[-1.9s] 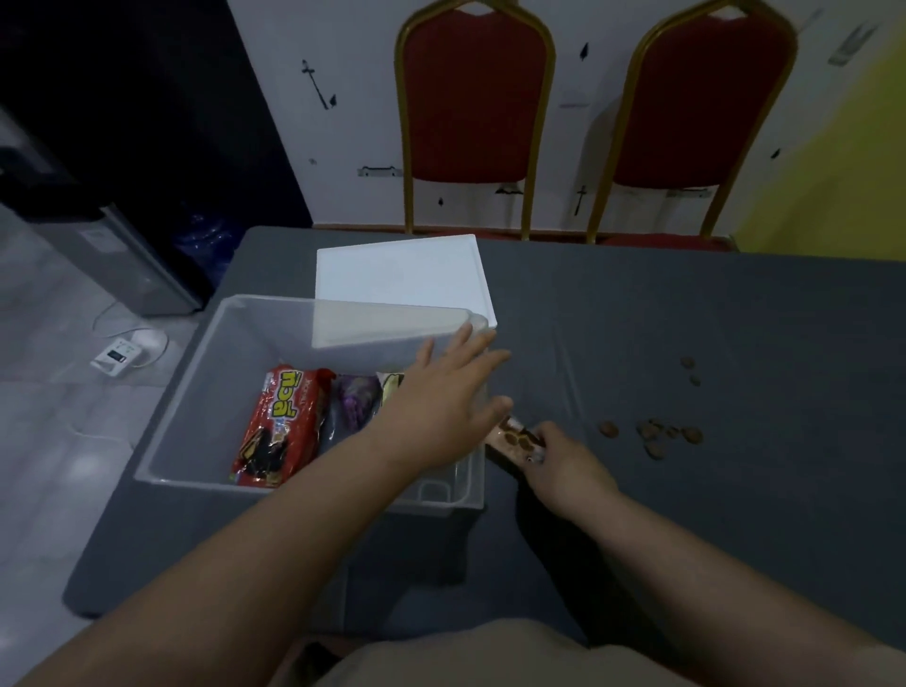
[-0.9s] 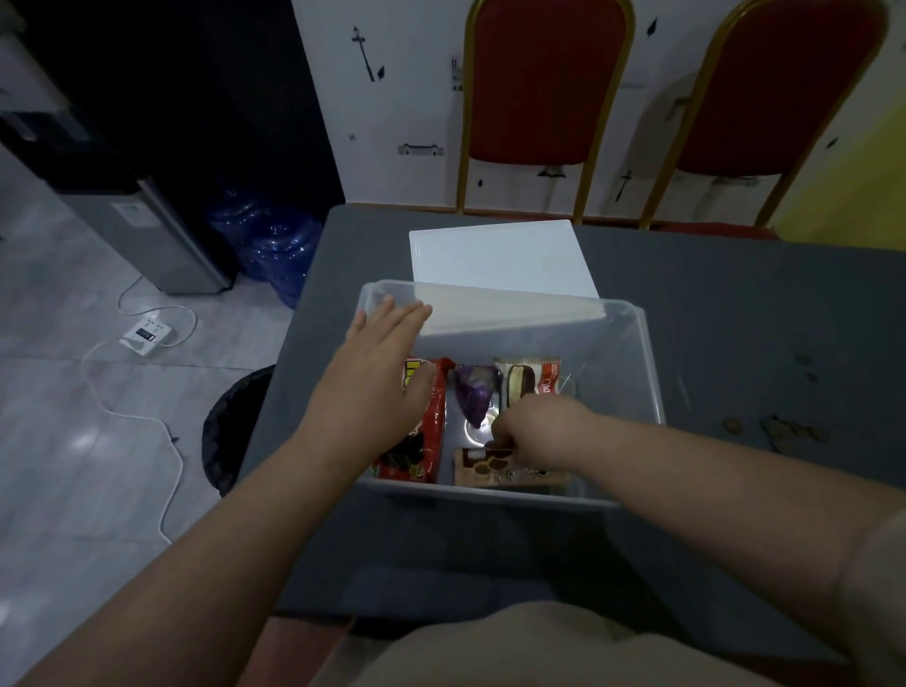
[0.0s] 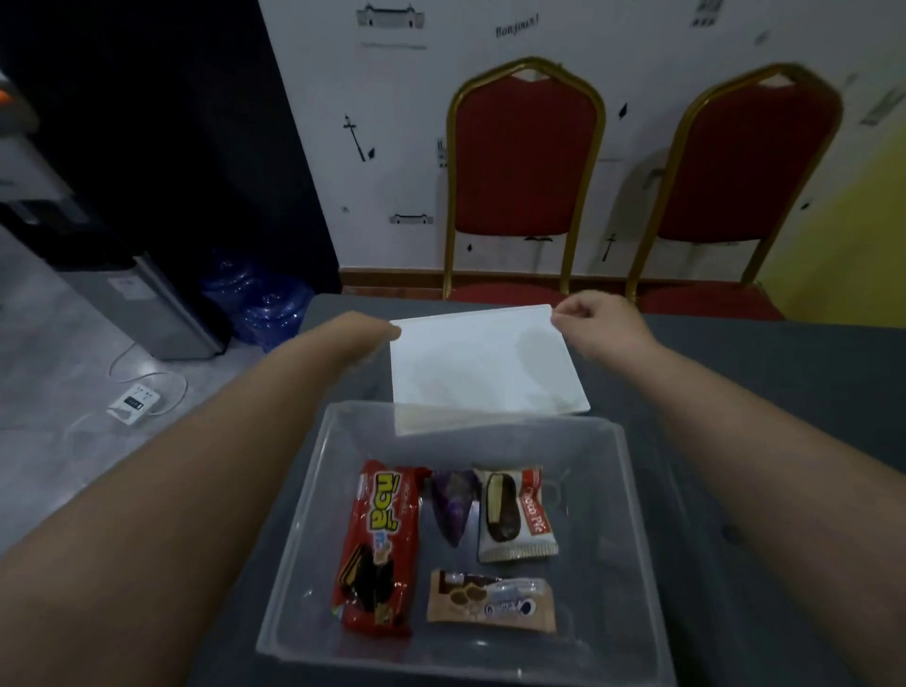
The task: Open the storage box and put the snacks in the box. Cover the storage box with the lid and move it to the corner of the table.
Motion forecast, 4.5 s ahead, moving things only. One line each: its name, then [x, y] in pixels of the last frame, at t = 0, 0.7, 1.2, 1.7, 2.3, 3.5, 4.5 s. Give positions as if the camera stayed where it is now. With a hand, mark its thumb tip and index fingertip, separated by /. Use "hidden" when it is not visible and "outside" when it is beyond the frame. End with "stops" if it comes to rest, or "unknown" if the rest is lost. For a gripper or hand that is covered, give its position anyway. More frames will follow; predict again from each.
white plastic lid: [484, 364] [484, 371] [507, 308] [493, 440] [469, 505] [478, 511] [478, 510]
left hand: [397, 332]/[380, 339] [420, 329]/[394, 345] [409, 290]/[411, 289] [324, 404]/[304, 365] [324, 456]/[341, 426] [343, 460]/[339, 428] [337, 403]/[354, 403]
right hand: [550, 313]/[549, 319] [550, 370]/[567, 349] [647, 294]/[614, 309] [654, 436]/[645, 412] [618, 520]/[636, 485] [625, 535]/[631, 463] [609, 427]/[610, 409]

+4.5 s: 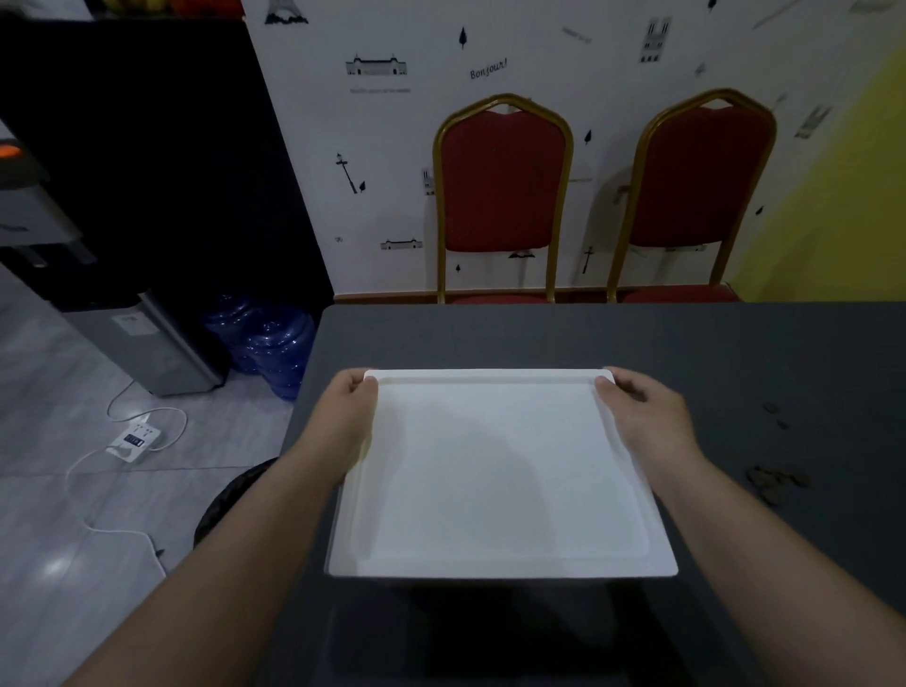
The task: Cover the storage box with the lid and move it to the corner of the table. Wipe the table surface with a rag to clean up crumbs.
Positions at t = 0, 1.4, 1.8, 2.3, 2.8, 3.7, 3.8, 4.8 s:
tan wrapped snack bar: hidden hidden hidden [483, 385] [471, 355] stops
white plastic lid: [497, 466] [497, 469] [497, 464] [467, 289] [453, 268] stops
clear plastic storage box: [498, 581] [496, 558] [496, 561] [467, 380] [453, 352] [458, 336] stops
left hand: [370, 377]/[383, 378] [410, 574]/[359, 432] [396, 574]/[359, 440] [388, 348]/[367, 271] [383, 314]/[365, 261] [380, 304]/[340, 277] [427, 301]/[390, 260] outside
right hand: [602, 377]/[602, 367] [599, 574]/[612, 442] [605, 563]/[616, 454] [542, 342]/[565, 294] [511, 300]/[531, 271] [538, 309]/[564, 280] [568, 318]/[596, 289] outside

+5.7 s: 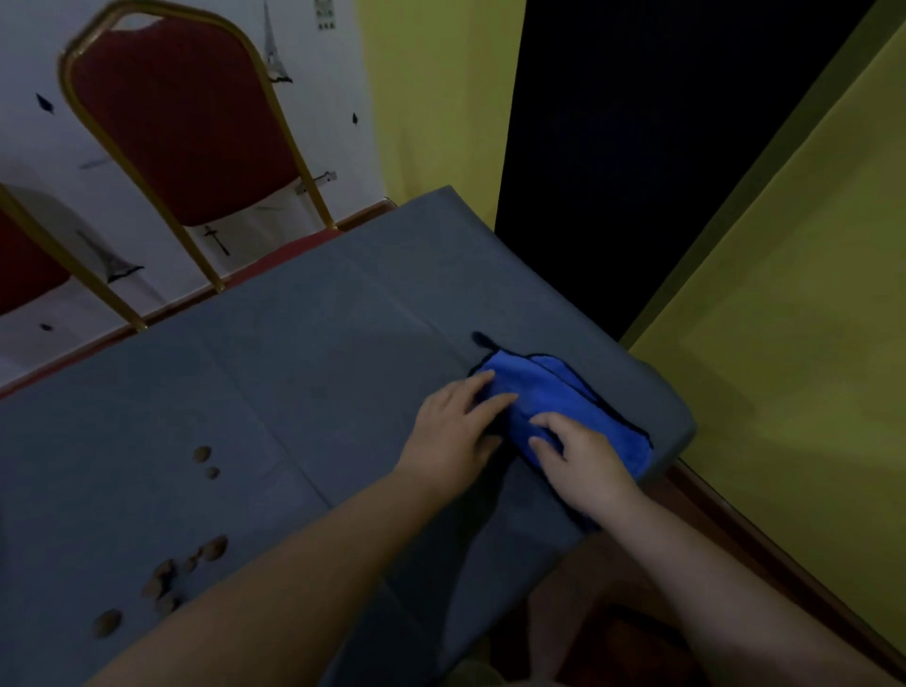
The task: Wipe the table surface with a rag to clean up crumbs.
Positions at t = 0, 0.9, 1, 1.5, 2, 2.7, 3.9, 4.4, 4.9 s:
blue rag with black trim: [563, 411] [546, 440] [533, 445] [505, 432] [236, 498] [205, 415] [159, 556] outside [11, 662]
pile of brown crumbs: [170, 574] [170, 574] [170, 574] [170, 574] [170, 574] [170, 574] [171, 592] outside outside
left hand: [494, 438]/[506, 398] [501, 397]/[471, 341] [485, 404]/[455, 345] [332, 474]/[297, 428] [102, 617]/[67, 576] [35, 665]/[3, 623] outside outside outside
right hand: [531, 432]/[527, 413] [529, 442]/[549, 406] [525, 446]/[542, 423] [492, 417]/[519, 374] [267, 500]/[266, 432] [239, 415]/[225, 377] [205, 544]/[203, 489] [42, 677]/[57, 600] [88, 631]/[86, 577]

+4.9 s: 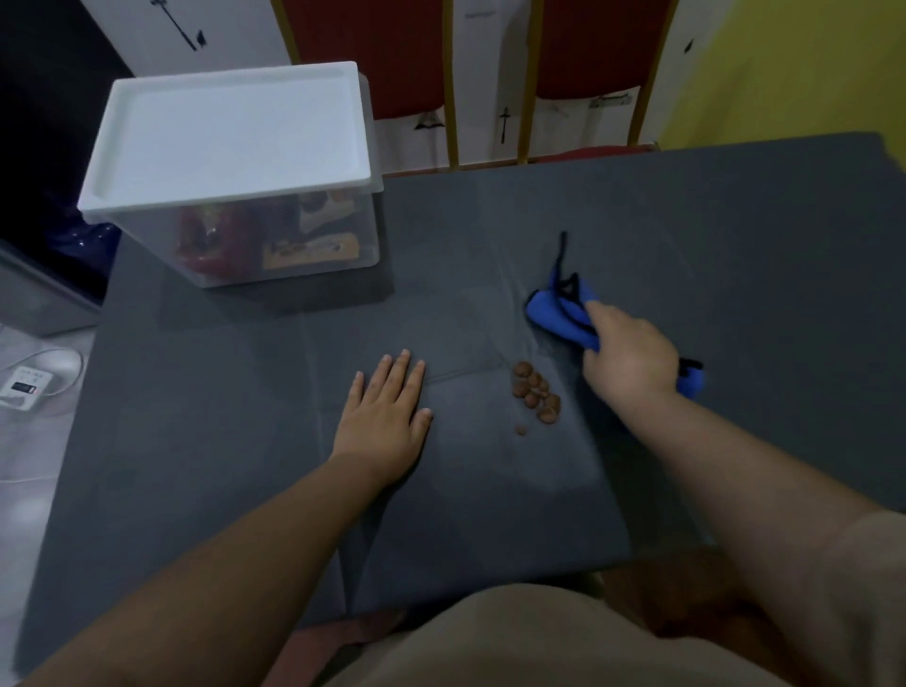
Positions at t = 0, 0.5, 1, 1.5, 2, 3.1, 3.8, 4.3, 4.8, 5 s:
blue rag with black trim: [597, 331] [609, 357] [668, 369] [657, 374] [465, 419] [371, 325] [428, 371] [378, 405] [220, 414] [155, 406]
pile of brown crumbs: [535, 394] [535, 394] [535, 394] [535, 394] [447, 416] [292, 422] [292, 422] [292, 422] [214, 405] [150, 398]
left hand: [427, 399]/[417, 352] [420, 411]/[412, 359] [415, 406]/[401, 364] [413, 410]/[401, 364] [287, 425]/[293, 371] [169, 430]/[170, 384] [159, 444]/[146, 396] [116, 416]/[117, 369] [56, 417]/[74, 387] [32, 412]/[52, 382]
right hand: [597, 345]/[593, 311] [619, 361]/[627, 324] [666, 377]/[686, 334] [661, 381]/[677, 354] [459, 421]/[484, 391] [370, 335]/[366, 294] [429, 370]/[437, 325] [361, 400]/[407, 374] [199, 405]/[242, 381] [136, 395]/[173, 371]

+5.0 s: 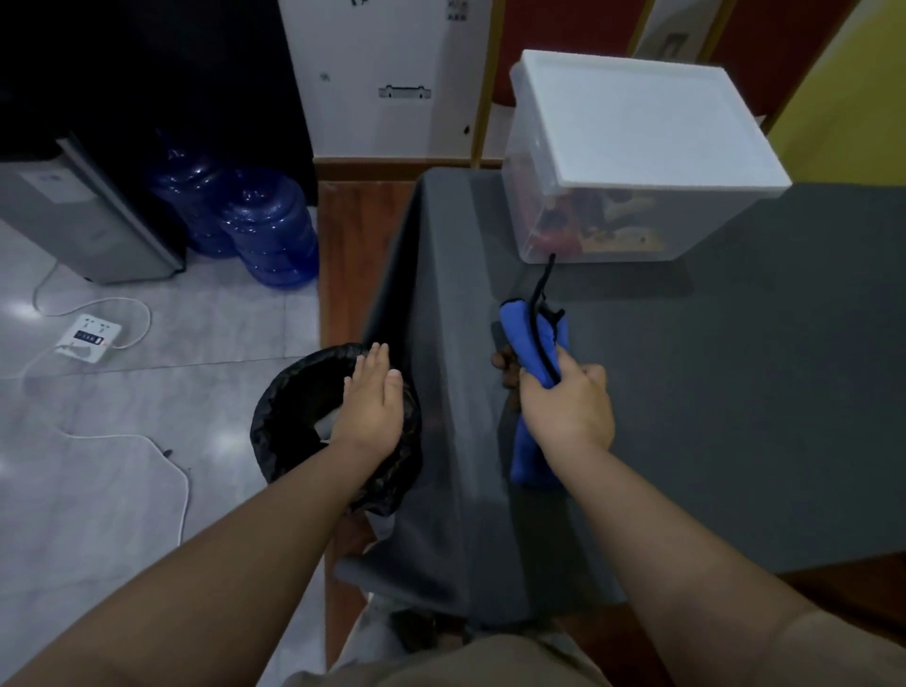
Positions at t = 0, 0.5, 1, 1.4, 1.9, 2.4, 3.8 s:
blue rag with black trim: [538, 375] [434, 354] [612, 355] [466, 390] [636, 398] [592, 431] [651, 339]
pile of brown crumbs: [507, 367] [381, 413] hidden hidden hidden hidden hidden
left hand: [389, 371]/[381, 342] [343, 360]/[334, 333] [391, 351]/[384, 322] [389, 359]/[382, 333] [424, 375]/[411, 340] [463, 357]/[439, 320] [471, 319]/[454, 304]
right hand: [533, 364]/[544, 344] [428, 341]/[437, 326] [604, 344]/[607, 338] [465, 393]/[482, 347] [635, 408]/[654, 356] [564, 455]/[584, 396] [631, 345]/[652, 302]

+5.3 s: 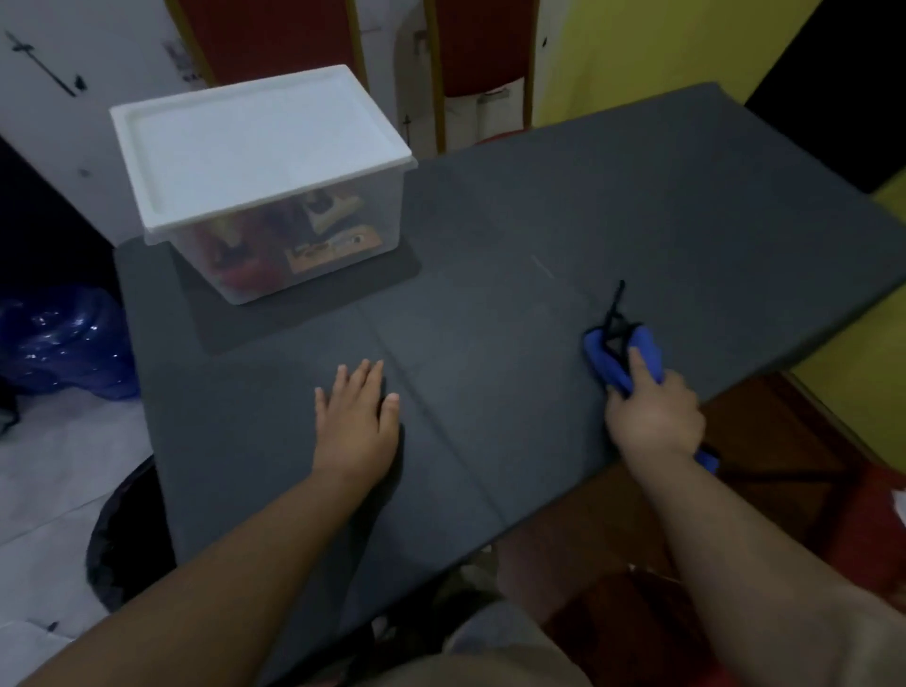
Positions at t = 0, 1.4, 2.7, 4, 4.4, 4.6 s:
blue rag with black trim: [634, 380] [705, 271] [440, 340] [587, 204] [552, 142] [500, 172]
left hand: [385, 390]/[374, 356] [483, 303]/[463, 290] [379, 331]/[351, 310] [503, 261]/[452, 250] stops
right hand: [617, 385]/[642, 348] [699, 293]/[696, 255] [441, 366]/[404, 320] [592, 223]/[572, 195] [546, 152]/[542, 123] [498, 183]/[484, 154]

